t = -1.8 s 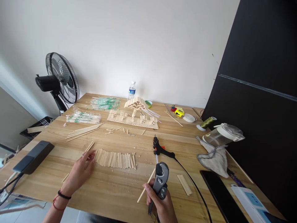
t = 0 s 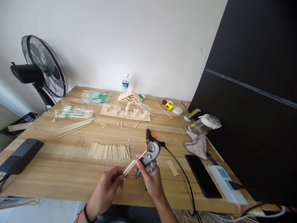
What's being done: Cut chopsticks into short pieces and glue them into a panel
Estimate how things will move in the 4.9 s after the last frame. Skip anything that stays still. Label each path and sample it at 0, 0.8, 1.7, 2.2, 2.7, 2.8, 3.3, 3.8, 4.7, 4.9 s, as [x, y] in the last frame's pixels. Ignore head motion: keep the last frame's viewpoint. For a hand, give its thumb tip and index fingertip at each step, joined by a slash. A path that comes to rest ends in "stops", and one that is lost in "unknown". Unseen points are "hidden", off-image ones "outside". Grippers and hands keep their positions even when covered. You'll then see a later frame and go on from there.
grey and black cutting pliers: [150, 158] [147, 159] [136, 166] [130, 167] [127, 173] [126, 173] [121, 162] [122, 151] [117, 164] [117, 164]
long measuring chopstick with short guide pieces attached: [126, 172] [125, 174] [120, 173] [117, 175] [111, 183] [111, 183] [107, 174] [99, 163] [68, 157] [68, 157]
plain wooden chopstick: [136, 162] [134, 165] [133, 162] [133, 162] [130, 166] [130, 167] [122, 155] [120, 144] [116, 154] [116, 153]
left hand: [127, 174]/[129, 175] [127, 176]/[129, 178] [122, 173]/[123, 185] [119, 173]/[120, 185] [116, 176]/[117, 185] [114, 177]/[118, 182] [110, 173]/[111, 181] [102, 162]/[100, 171] [115, 153]/[116, 162] [114, 153]/[115, 162]
right hand: [137, 159]/[136, 160] [133, 163]/[135, 163] [147, 168]/[137, 163] [140, 167]/[133, 164] [139, 164]/[128, 159] [138, 166]/[127, 160] [129, 165]/[126, 161] [127, 156]/[126, 153] [122, 168]/[123, 165] [122, 168]/[123, 164]

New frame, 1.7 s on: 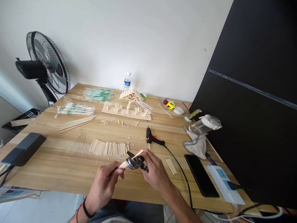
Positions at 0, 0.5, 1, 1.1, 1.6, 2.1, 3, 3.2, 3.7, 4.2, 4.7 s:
grey and black cutting pliers: [136, 162] [130, 163] [127, 168] [126, 169] [121, 158] [122, 148] [117, 160] [117, 160] [116, 163] [137, 157] [159, 165]
long measuring chopstick with short guide pieces attached: [121, 167] [117, 169] [111, 175] [111, 176] [108, 167] [100, 157] [70, 152] stops
plain wooden chopstick: [133, 159] [133, 159] [130, 162] [130, 163] [123, 151] [121, 141] [117, 150] [117, 150] [120, 157] [124, 165] [145, 170]
left hand: [122, 168]/[122, 180] [119, 168]/[120, 179] [116, 170]/[117, 179] [114, 171]/[118, 176] [110, 168]/[111, 176] [103, 157]/[100, 165] [115, 149]/[116, 158] [114, 149]/[115, 158] [106, 147]/[107, 156] [118, 165]/[120, 172] [87, 135]/[88, 132]
right hand: [146, 165]/[137, 159] [139, 163]/[133, 160] [138, 160]/[128, 155] [138, 162]/[127, 156] [129, 162]/[126, 157] [127, 153]/[127, 150] [122, 165]/[123, 161] [122, 165]/[123, 161] [126, 167]/[124, 162] [124, 160]/[123, 168] [145, 166]/[145, 168]

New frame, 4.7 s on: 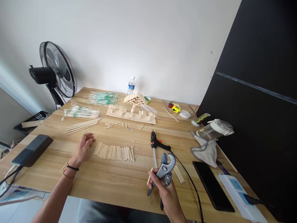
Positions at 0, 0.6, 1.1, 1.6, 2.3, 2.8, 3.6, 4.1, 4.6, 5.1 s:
grey and black cutting pliers: [165, 171] [166, 173] [167, 174] [168, 175] [160, 168] [157, 166] [172, 219] outside [111, 159] [139, 142]
long measuring chopstick with short guide pieces attached: [66, 165] [66, 165] [66, 165] [66, 165] [91, 145] [129, 176] outside outside [93, 173] [77, 144]
plain wooden chopstick: [150, 177] [151, 180] [152, 180] [152, 180] [143, 174] [137, 170] [141, 202] [141, 201] [103, 168] [136, 156]
short wooden stick piece: hidden [88, 148] [91, 146] [95, 147] stops
left hand: [91, 138]/[92, 135] [87, 151]/[91, 139] [91, 150]/[94, 139] [95, 151]/[99, 141] [96, 146]/[92, 147] [135, 181]/[135, 179] outside/[145, 206] outside/[142, 211] [96, 172]/[102, 171] [77, 145]/[76, 145]
right hand: [150, 172]/[150, 174] [152, 174]/[150, 177] [153, 175]/[151, 178] [153, 175]/[151, 177] [145, 170]/[144, 174] [140, 164]/[138, 167] [142, 208]/[142, 186] [141, 210]/[141, 191] [102, 168]/[107, 167] [135, 149]/[137, 151]

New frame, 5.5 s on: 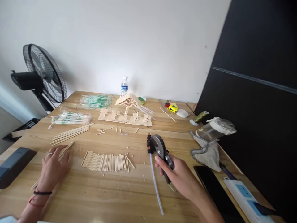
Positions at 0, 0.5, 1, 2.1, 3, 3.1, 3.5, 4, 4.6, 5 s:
grey and black cutting pliers: [162, 153] [171, 127] [169, 129] [172, 133] stops
black hot glue gun: [150, 145] [150, 145] [150, 145] [151, 145] [185, 166] [186, 167] [181, 158] [170, 152] [166, 164] [164, 171]
plain wooden chopstick: [130, 162] [130, 162] [130, 162] [130, 162] [130, 162] [130, 162] [140, 166] [142, 169] stops
left hand: [69, 150]/[69, 146] [123, 170]/[126, 159] [128, 176]/[133, 163] [80, 167]/[93, 151] [97, 168]/[103, 154] [111, 174]/[119, 160] [134, 173]/[143, 162] [137, 174]/[145, 167] [138, 172]/[145, 163] [140, 172]/[145, 161]
right hand: [156, 156]/[158, 166] [170, 133]/[174, 131] [167, 130]/[170, 127] [160, 153]/[154, 142] [177, 169]/[173, 166] [177, 168]/[172, 166] [173, 158]/[171, 165] [163, 153]/[169, 163] unknown

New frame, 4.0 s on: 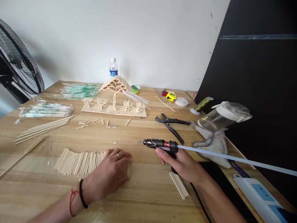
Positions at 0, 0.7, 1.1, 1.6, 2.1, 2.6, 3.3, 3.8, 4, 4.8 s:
black hot glue gun: [163, 146] [162, 165] [162, 177] [159, 177] [157, 177] [158, 177] [157, 174] [159, 175] [157, 173] [158, 172]
left hand: [123, 176]/[133, 166] [125, 173]/[133, 161] stops

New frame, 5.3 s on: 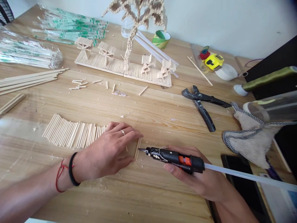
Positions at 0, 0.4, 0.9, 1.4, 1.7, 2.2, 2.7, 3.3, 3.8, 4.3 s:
black hot glue gun: [175, 159] [176, 159] [176, 157] [176, 155] [177, 154] [177, 152] [177, 151] [180, 150] [198, 140] [199, 136]
left hand: [132, 153]/[143, 141] [133, 153]/[143, 140] [133, 153]/[143, 140] [132, 154]/[143, 140] [132, 153]/[142, 140] [132, 153]/[143, 140] [132, 153]/[143, 139] [132, 153]/[143, 138] [129, 156]/[140, 139] [125, 155]/[137, 140]
right hand: [165, 163]/[162, 156] [163, 160]/[165, 165] [163, 159]/[168, 167] [162, 158]/[162, 159] [162, 156]/[166, 163] [162, 153]/[172, 165] [162, 151]/[177, 166] [166, 154]/[173, 165] [195, 142]/[187, 149] [193, 139]/[194, 144]

